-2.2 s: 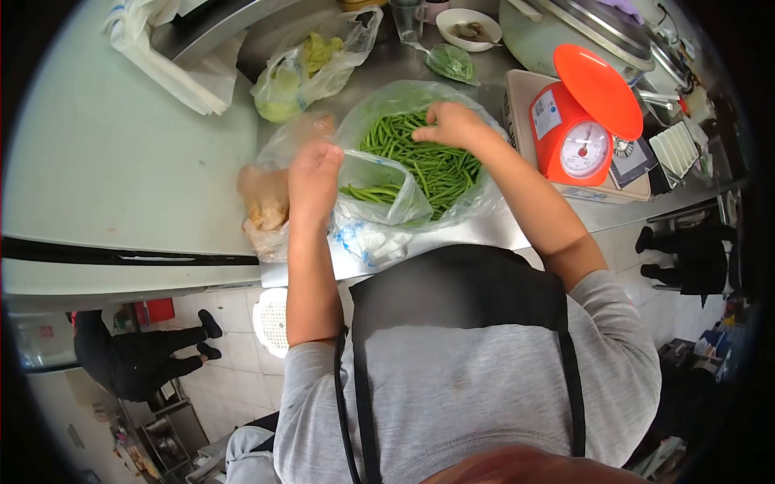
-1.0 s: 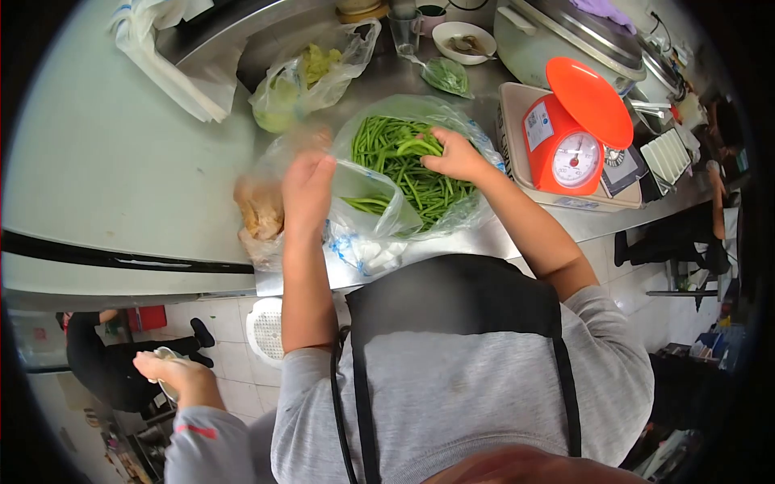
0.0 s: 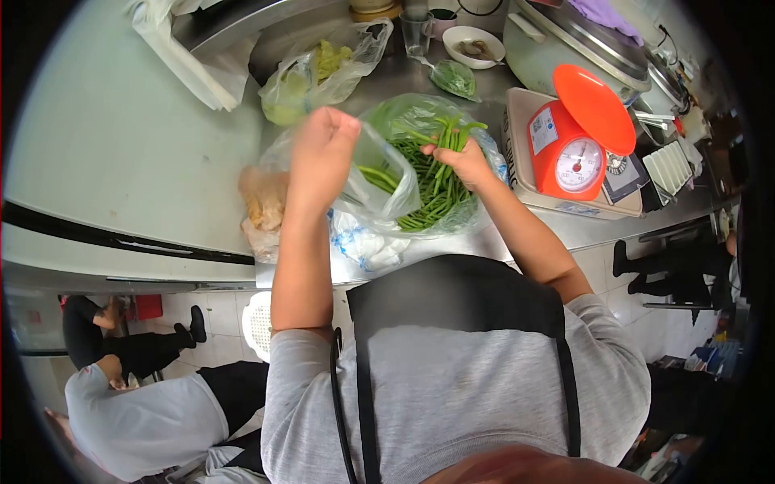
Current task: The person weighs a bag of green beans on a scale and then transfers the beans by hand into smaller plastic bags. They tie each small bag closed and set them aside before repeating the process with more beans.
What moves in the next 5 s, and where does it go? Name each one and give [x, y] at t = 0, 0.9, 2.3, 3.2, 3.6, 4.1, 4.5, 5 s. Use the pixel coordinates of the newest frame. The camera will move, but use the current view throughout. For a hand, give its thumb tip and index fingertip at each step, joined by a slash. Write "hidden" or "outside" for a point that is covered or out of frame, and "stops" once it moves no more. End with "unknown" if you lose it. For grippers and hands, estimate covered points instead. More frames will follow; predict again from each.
small clear plastic bag of green beans: [375, 181] [390, 182] [406, 147] [411, 201] [407, 179] [397, 171] [491, 107] [600, 96]
handful of green beans: [449, 150] [460, 147] [396, 215] [418, 208] [404, 182] hidden hidden hidden
left hand: [353, 125]/[351, 130] [376, 128]/[376, 129] [409, 118]/[398, 125] [417, 125]/[412, 135] [380, 112]/[379, 124] [368, 115]/[369, 123] [364, 101]/[368, 93] [386, 124]/[390, 118]
right hand: [432, 155]/[430, 137] [448, 135]/[445, 129] [382, 202]/[382, 187] [411, 200]/[398, 188] [423, 146]/[419, 140] [423, 184]/[428, 124] [533, 69]/[519, 68] [646, 99]/[642, 92]

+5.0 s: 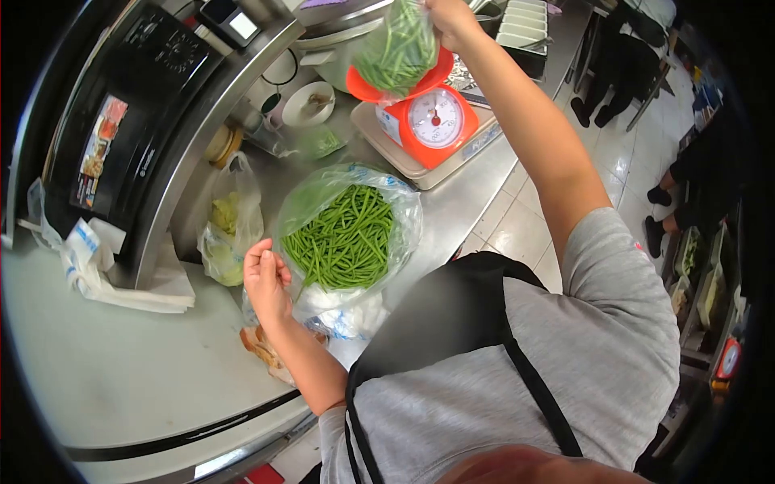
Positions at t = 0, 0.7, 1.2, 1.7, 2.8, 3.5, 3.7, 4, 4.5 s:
small clear plastic bag of green beans: [396, 51] [419, 59] [412, 57] [353, 233] [323, 207] [359, 257] [365, 248] [385, 243] [382, 230]
left hand: [267, 249]/[268, 241] [307, 237]/[309, 233] [296, 240]/[293, 230] [295, 216]/[263, 191] [294, 234]/[290, 235] [357, 218]/[327, 204] [355, 212]/[340, 202] [378, 208]/[363, 195] [374, 215]/[367, 198]
right hand: [425, 8]/[418, 7] [458, 17]/[458, 29] [420, 8]/outside [280, 184]/[284, 179] [345, 170]/[341, 161] [311, 248]/[309, 235] [326, 237]/[311, 210] [352, 221]/[337, 209] [356, 205]/[358, 199]

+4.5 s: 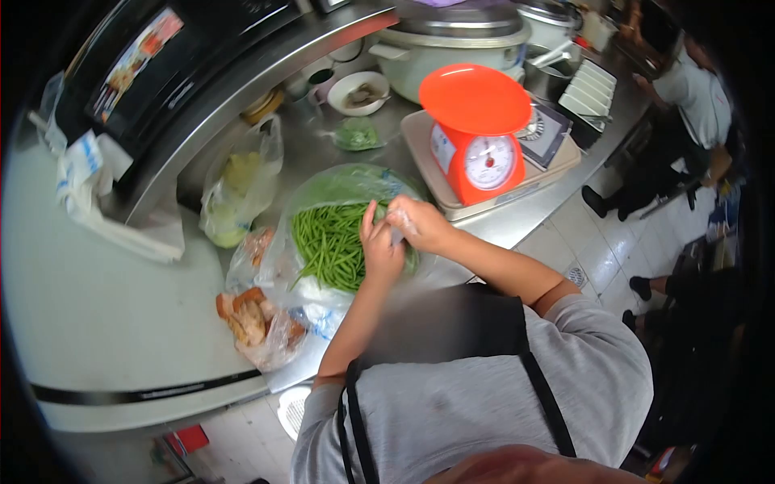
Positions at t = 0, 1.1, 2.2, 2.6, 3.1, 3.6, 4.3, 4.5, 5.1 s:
small clear plastic bag of green beans: [404, 252] [349, 258] [344, 233] [379, 250] [383, 267] [370, 278] [363, 292] [362, 280] [336, 143]
left hand: [400, 233]/[399, 214] [371, 255]/[366, 242] [321, 227]/[318, 235] [346, 246]/[337, 247] [352, 257]/[344, 249] [321, 262]/[317, 260] [334, 271]/[323, 268] [326, 261]/[322, 260] [325, 149]/[319, 141]
right hand: [390, 219]/[393, 214] [416, 221]/[417, 211] [329, 232]/[335, 231] [347, 239]/[354, 245] [347, 252]/[345, 246] [330, 264]/[329, 259] [321, 259]/[324, 259] [320, 261]/[323, 261] [383, 251]/[382, 244]

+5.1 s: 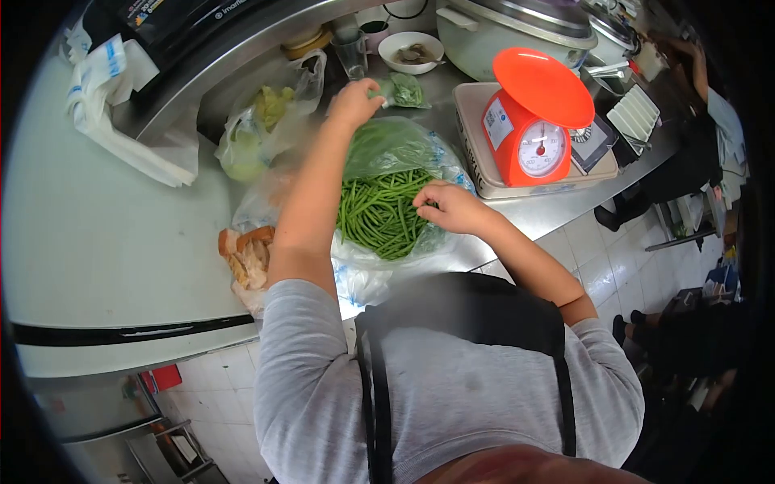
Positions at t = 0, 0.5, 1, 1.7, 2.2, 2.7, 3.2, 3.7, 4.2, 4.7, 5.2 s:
small clear plastic bag of green beans: [380, 94] [359, 104] stops
left hand: [376, 95]/[371, 85] [280, 243]/[276, 231] [365, 295]/[339, 275] [370, 284]/[351, 264] [351, 280]/[347, 282] [338, 269]/[340, 275] [343, 271]/[343, 274] [361, 279]/[347, 261] [373, 281]/[356, 264] [391, 264]/[360, 259] [384, 255]/[355, 257]
right hand: [421, 213]/[420, 205] [411, 233]/[388, 192] [375, 304]/[372, 301] [382, 228]/[377, 222] [363, 285]/[359, 284] [363, 285]/[361, 280] [366, 266]/[369, 260] [366, 272]/[367, 266] [541, 171]/[526, 145] [651, 125]/[647, 122] [658, 156]/[658, 159]

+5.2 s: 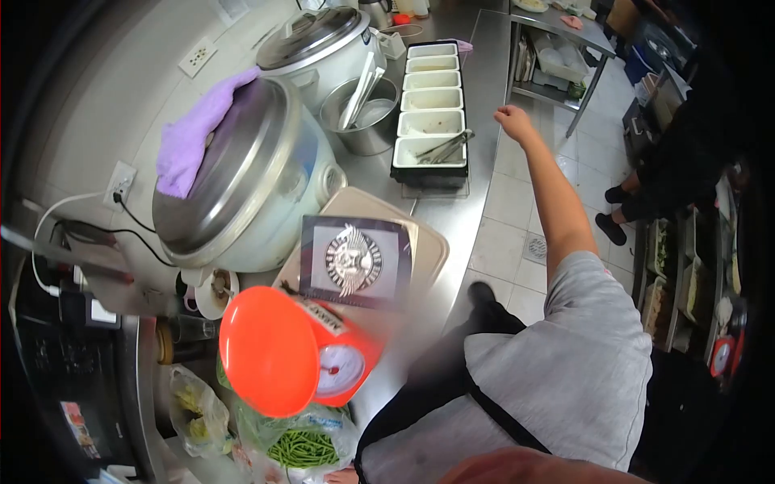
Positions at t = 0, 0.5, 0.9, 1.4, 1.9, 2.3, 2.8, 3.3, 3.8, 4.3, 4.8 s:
small purple cloth: [463, 46] [463, 46] [446, 45] [471, 83] [438, 348] [365, 446] [362, 445] stops
left hand: [338, 450]/[324, 462] [370, 392]/[362, 413] [374, 398]/[372, 419] [391, 391]/[384, 417] [412, 429]/[387, 425] [373, 478]/[363, 478] [350, 479]/[329, 480] outside/[327, 483] outside outside outside
right hand: [491, 113]/[495, 111] [461, 58]/[466, 43] [454, 47]/[449, 44] [477, 91]/[473, 81] [450, 345]/[438, 346] [377, 458]/[364, 462] [317, 479]/[314, 478] outside outside outside outside

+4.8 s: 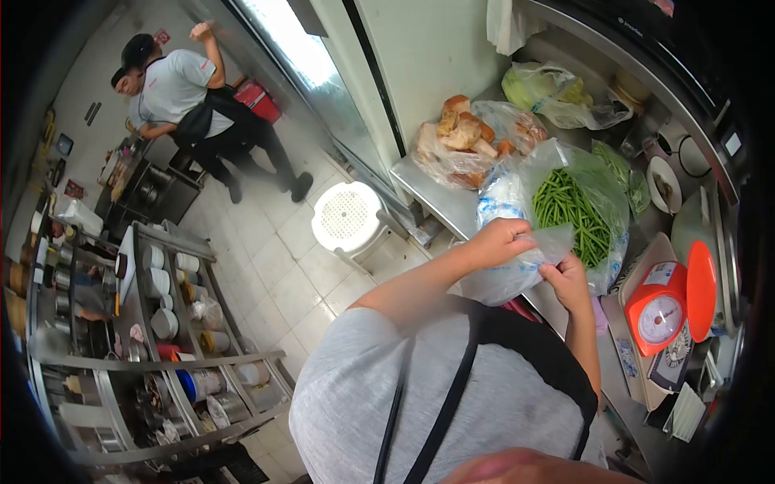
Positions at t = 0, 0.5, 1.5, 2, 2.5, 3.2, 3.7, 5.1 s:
empty clear plastic bag: [518, 266] [521, 224] [478, 211] [485, 232] [498, 206] [516, 206] [535, 235] [523, 142]
left hand: [531, 247]/[526, 243] [519, 213]/[513, 212] [446, 152]/[441, 156] [498, 208]/[494, 204] [488, 214]/[484, 212] [541, 160]/[549, 148] [553, 217]/[557, 216] [504, 115]/[518, 96]
right hand: [540, 270]/[538, 255] [547, 237]/[548, 229] [526, 274]/[528, 273] [503, 236]/[506, 215] [492, 211]/[493, 189] [534, 207]/[540, 203] [584, 235]/[609, 223] [552, 156]/[552, 152]

